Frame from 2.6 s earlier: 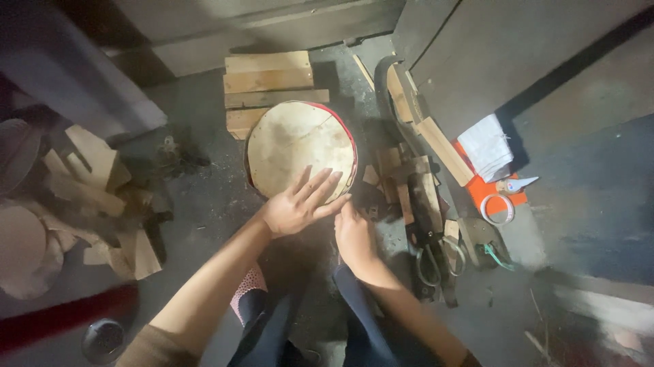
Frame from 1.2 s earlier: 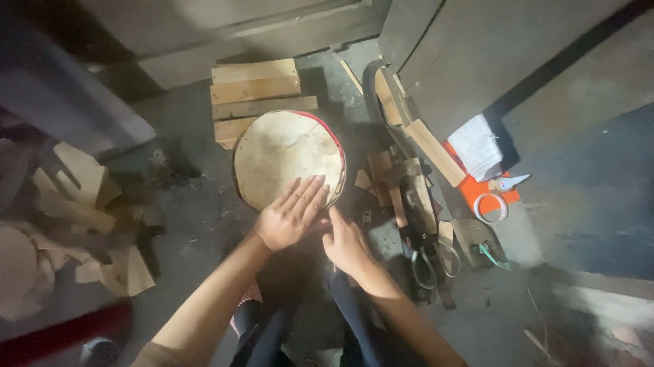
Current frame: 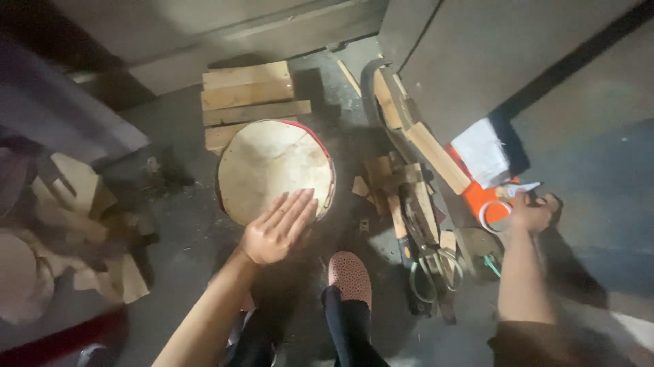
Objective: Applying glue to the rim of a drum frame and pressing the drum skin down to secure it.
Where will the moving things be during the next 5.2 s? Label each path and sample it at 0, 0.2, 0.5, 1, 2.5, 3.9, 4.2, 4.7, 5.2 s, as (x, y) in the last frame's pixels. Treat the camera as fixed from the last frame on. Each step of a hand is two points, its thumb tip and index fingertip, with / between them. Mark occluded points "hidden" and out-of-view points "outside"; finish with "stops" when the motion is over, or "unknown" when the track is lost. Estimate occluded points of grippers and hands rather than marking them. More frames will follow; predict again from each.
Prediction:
small white glue bottle: (516, 190) (516, 190) (516, 190) (516, 190) (516, 190) (516, 190) (522, 194) (400, 208) (300, 187)
pale blue pointed glue cap: (532, 186) (532, 186) (532, 186) (532, 186) (532, 186) (532, 186) (537, 190) (412, 194) (304, 176)
right hand: (525, 192)/(548, 196) (525, 192)/(532, 190) (511, 198)/(535, 197) (238, 177)/(224, 136) (278, 144)/(287, 103) (515, 199)/(524, 202) (527, 203)/(532, 203) (397, 224)/(403, 206) (312, 198)/(315, 185)

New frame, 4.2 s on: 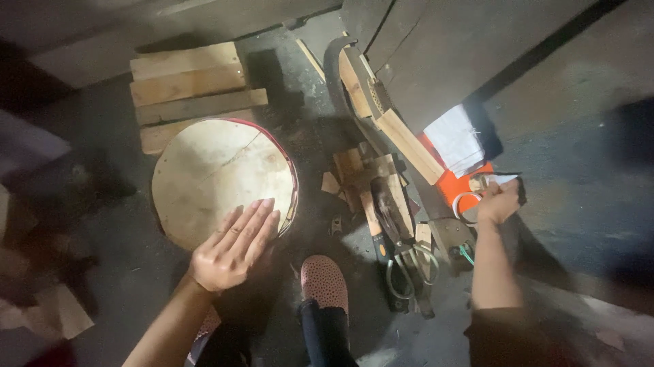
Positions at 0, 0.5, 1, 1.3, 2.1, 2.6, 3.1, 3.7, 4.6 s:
small white glue bottle: (496, 180) (376, 221) (260, 210) (244, 234) (224, 239) (216, 241) (221, 242) (221, 242) (248, 226)
pale blue pointed glue cap: (511, 177) (392, 212) (272, 199) (254, 229) hidden hidden hidden hidden (454, 219)
right hand: (498, 185)/(502, 185) (371, 225)/(377, 205) (273, 209)/(276, 194) (282, 221)/(272, 211) (263, 213)/(282, 209) (260, 211)/(281, 214) (263, 220)/(282, 211) (264, 208)/(285, 217) (460, 223)/(458, 224)

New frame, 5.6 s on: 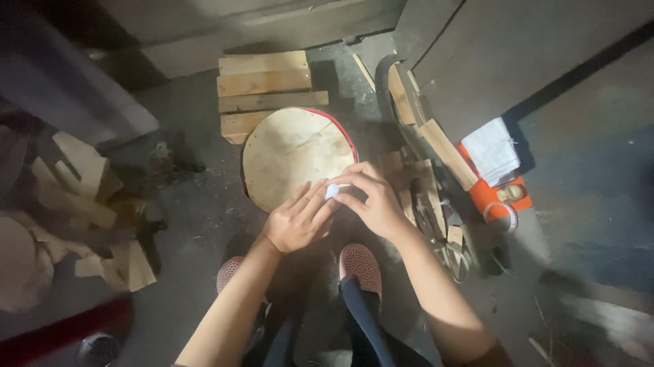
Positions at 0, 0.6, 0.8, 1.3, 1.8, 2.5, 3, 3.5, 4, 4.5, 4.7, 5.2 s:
small white glue bottle: (332, 191) (417, 171) (465, 207) (482, 236) (509, 251) (455, 224) stops
left hand: (333, 219)/(335, 198) (333, 221)/(339, 199) (335, 222)/(340, 198) (336, 222)/(339, 199) (334, 219)/(340, 199) (336, 222)/(340, 197) (336, 220)/(339, 198) (334, 220)/(337, 191) (332, 219)/(337, 187) (333, 218)/(340, 183) stops
right hand: (335, 197)/(332, 182) (407, 175)/(416, 168) (461, 209)/(471, 208) (479, 237)/(486, 239) (505, 251)/(519, 255) (449, 226)/(461, 223) (450, 225)/(457, 228) (386, 199)/(395, 176) (360, 155)/(353, 133) (358, 159)/(355, 137) (356, 166)/(363, 155) (337, 206)/(340, 204)

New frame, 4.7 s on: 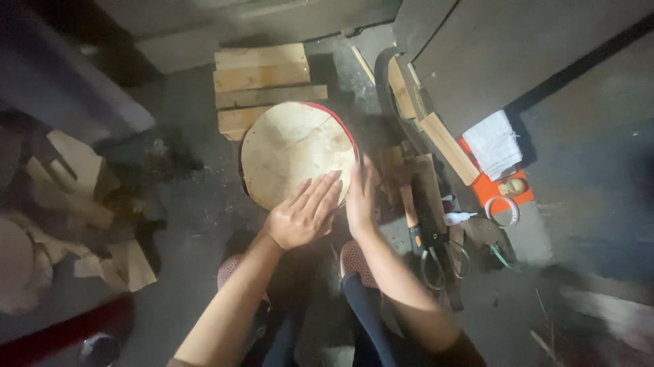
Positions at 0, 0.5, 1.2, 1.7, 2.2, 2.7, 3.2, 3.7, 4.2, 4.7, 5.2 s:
small white glue bottle: (456, 218) (456, 218) (456, 218) (456, 218) (461, 218) (441, 211) (365, 214) (352, 214) (347, 210) stops
right hand: (356, 163)/(362, 152) (337, 204)/(340, 202) (332, 206)/(326, 215) (469, 237)/(477, 240) (450, 218)/(459, 228) (427, 214)/(438, 210) (376, 212)/(374, 200) (376, 206)/(372, 196) stops

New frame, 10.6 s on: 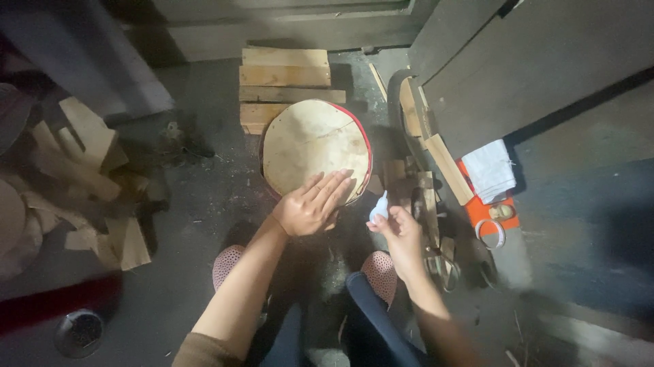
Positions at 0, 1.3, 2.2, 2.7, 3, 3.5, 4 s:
small white glue bottle: (379, 210) (494, 287) (453, 269) (389, 218) stops
right hand: (377, 215)/(378, 212) (483, 283)/(489, 290) (441, 271)/(448, 273) (374, 222)/(378, 222) (385, 222)/(387, 221) (380, 227)/(381, 233) (355, 217)/(359, 201)

